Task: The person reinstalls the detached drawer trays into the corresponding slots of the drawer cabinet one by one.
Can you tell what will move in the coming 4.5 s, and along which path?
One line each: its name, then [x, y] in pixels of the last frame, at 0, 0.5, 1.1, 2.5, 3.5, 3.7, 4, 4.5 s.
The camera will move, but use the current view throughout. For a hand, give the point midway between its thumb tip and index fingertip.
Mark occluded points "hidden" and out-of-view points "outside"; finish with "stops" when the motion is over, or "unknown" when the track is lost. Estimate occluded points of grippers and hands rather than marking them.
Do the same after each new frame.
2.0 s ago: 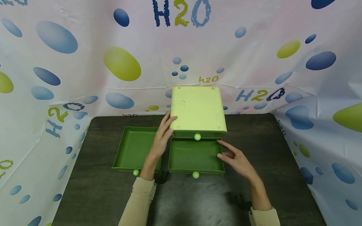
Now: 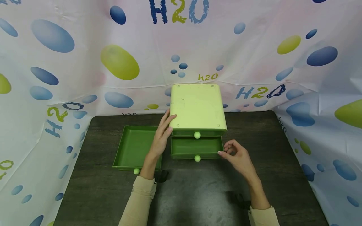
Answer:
green drawer tray with round knob: [197, 148] [196, 146] [197, 145] [196, 141] stops
left hand: [173, 122] [173, 122] [174, 121] [174, 121] [174, 121] [174, 121] [169, 120] [153, 127]
right hand: [221, 150] [221, 150] [221, 146] [218, 137] [215, 137] [215, 138] [218, 136] [230, 134]

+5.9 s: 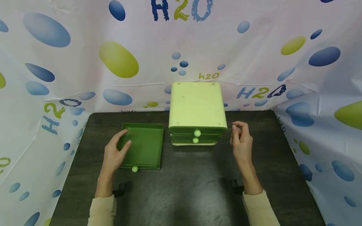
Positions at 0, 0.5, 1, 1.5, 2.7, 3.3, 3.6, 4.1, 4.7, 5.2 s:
green drawer tray with round knob: [139, 146] [139, 146] [139, 146] [139, 146] [140, 149] [142, 150] [142, 150] [141, 150] [144, 157] [144, 159]
left hand: [128, 136] [128, 141] [126, 143] [124, 144] [122, 148] [121, 151] [121, 152] [120, 155] [122, 161] [122, 164]
right hand: [233, 125] [228, 124] [228, 123] [224, 122] [219, 122] stops

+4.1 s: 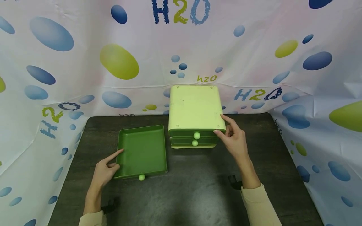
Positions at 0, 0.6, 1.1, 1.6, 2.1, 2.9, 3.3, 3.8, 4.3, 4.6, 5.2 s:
green drawer tray with round knob: [141, 151] [144, 159] [144, 161] [145, 165] [145, 168] [148, 173] [154, 175] [157, 175] [164, 174] [166, 174] [174, 173]
left hand: [119, 158] [121, 165] [121, 168] [121, 172] [120, 176] [125, 180] [130, 182] [133, 181] [141, 180] [142, 180] [151, 179]

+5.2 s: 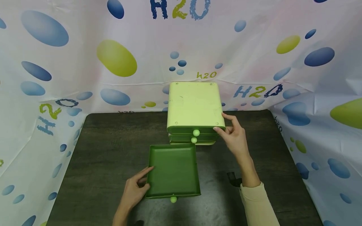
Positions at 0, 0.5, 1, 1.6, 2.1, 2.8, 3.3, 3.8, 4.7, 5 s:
green drawer tray with round knob: [173, 170] [178, 169] [183, 169] [192, 169] [194, 166] [194, 165] [194, 165] [195, 162] [195, 160] [195, 159]
left hand: [150, 176] [154, 175] [160, 174] [169, 174] [171, 172] [171, 169] [172, 168] [172, 166] [173, 162] [174, 158]

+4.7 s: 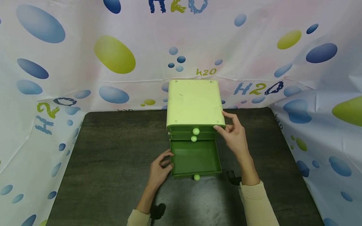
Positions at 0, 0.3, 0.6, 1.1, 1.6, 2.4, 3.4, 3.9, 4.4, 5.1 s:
green drawer tray with round knob: [195, 158] [195, 157] [195, 157] [195, 156] [195, 154] [194, 151] [194, 147] [194, 146] stops
left hand: [173, 160] [174, 157] [175, 155] [176, 160] [174, 157] [174, 155] [174, 151] [174, 148] [173, 138] [174, 137]

